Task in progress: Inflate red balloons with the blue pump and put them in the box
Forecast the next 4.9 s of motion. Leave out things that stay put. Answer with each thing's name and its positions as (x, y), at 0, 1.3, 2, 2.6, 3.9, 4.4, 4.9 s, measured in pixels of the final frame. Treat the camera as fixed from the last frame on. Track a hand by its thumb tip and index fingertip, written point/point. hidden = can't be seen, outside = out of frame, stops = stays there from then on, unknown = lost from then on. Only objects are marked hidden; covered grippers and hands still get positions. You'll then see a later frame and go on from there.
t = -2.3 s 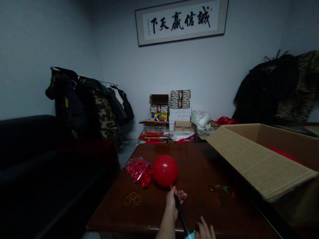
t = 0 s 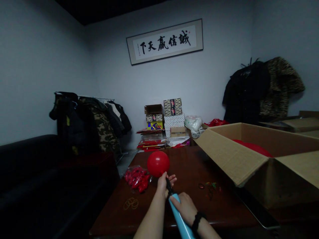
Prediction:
inflated red balloon: (158, 163) (159, 168) (150, 168) (161, 168) (165, 173) (160, 166) (161, 164)
blue hand pump: (179, 214) (177, 218) (186, 234) (182, 218) (179, 208) (183, 208) (181, 200)
left hand: (167, 172)/(167, 177) (168, 175)/(169, 180) (160, 171)/(160, 175) (169, 173)/(170, 179) (172, 186)/(172, 192) (167, 173)/(166, 177) (169, 170)/(170, 174)

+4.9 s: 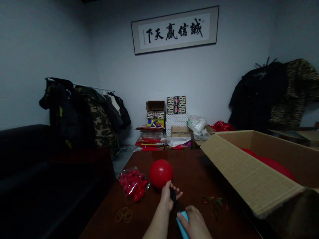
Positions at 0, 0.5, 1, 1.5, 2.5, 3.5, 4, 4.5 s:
inflated red balloon: (161, 173) (157, 170) (155, 162) (168, 157) (151, 151) (147, 150) (163, 151) (154, 151)
blue hand pump: (183, 222) (178, 219) (186, 230) (180, 213) (185, 219) (182, 221) (180, 208) (180, 215)
left hand: (171, 181)/(171, 186) (167, 177)/(166, 183) (163, 170)/(162, 175) (172, 170)/(172, 177) (162, 160)/(161, 166) (159, 156)/(157, 162) (170, 160)/(169, 168) (163, 158)/(161, 165)

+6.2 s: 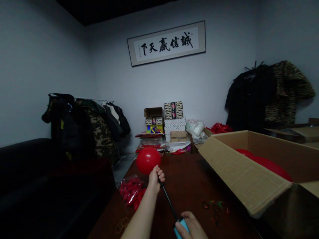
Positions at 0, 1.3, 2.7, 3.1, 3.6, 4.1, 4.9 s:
inflated red balloon: (149, 160) (151, 157) (152, 156) (161, 159) (147, 162) (149, 160) (150, 160)
blue hand pump: (181, 227) (181, 226) (182, 228) (178, 217) (184, 231) (183, 230) (176, 223)
left hand: (159, 165)/(157, 172) (159, 163)/(156, 170) (160, 161)/(158, 169) (170, 168)/(168, 177) (160, 166)/(159, 174) stops

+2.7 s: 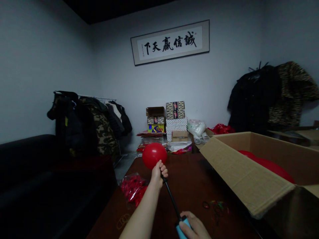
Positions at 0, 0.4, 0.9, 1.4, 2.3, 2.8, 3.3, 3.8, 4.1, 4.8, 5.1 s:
inflated red balloon: (154, 155) (163, 157) (150, 160) (151, 158) (152, 158) (148, 158) (159, 160) (148, 158) (153, 157) (156, 159) (151, 156)
blue hand pump: (183, 226) (180, 214) (185, 229) (185, 227) (177, 220) (180, 230) (176, 216) (183, 226) (182, 225) (179, 216) (180, 218)
left hand: (162, 160)/(160, 167) (171, 166)/(170, 175) (161, 164)/(161, 172) (162, 166)/(161, 173) (161, 164)/(159, 172) (157, 163)/(156, 171) (166, 168)/(165, 177) (160, 162)/(158, 171) (161, 165)/(160, 172) (168, 169)/(167, 177) (160, 162)/(159, 170)

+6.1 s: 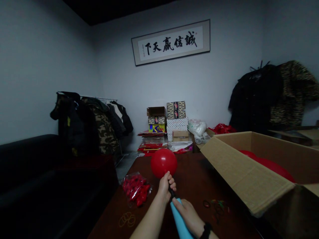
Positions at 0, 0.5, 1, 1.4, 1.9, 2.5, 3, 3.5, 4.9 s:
inflated red balloon: (164, 162) (149, 157) (157, 161) (158, 160) (147, 157) (161, 158) (155, 161) (147, 160) (156, 169)
blue hand pump: (179, 216) (182, 226) (180, 219) (177, 215) (182, 226) (177, 214) (178, 214) (182, 229) (184, 235)
left hand: (169, 170)/(168, 179) (159, 163)/(157, 169) (167, 170)/(166, 177) (166, 168)/(166, 177) (156, 162)/(155, 169) (168, 168)/(167, 177) (165, 166)/(164, 174) (157, 164)/(156, 170) (163, 168)/(162, 174)
right hand: (173, 197)/(174, 208) (178, 221)/(180, 229) (174, 200)/(175, 205) (172, 200)/(173, 204) (178, 223)/(179, 222) (172, 193)/(171, 197) (171, 202)/(174, 210) (177, 228)/(180, 233) (182, 230)/(181, 236)

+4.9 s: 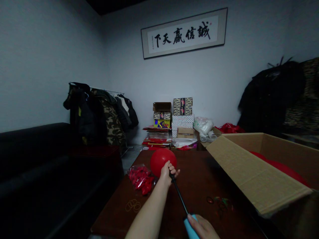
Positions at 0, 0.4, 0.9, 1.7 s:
inflated red balloon: (163, 161) (163, 153) (160, 156) (166, 157)
blue hand pump: (190, 224) (186, 212) (185, 221) (183, 210)
left hand: (170, 161)/(169, 167) (175, 166)/(174, 173) (167, 162)/(167, 168) (174, 167)/(173, 173)
right hand: (189, 220)/(186, 225) (178, 190)/(179, 202) unknown

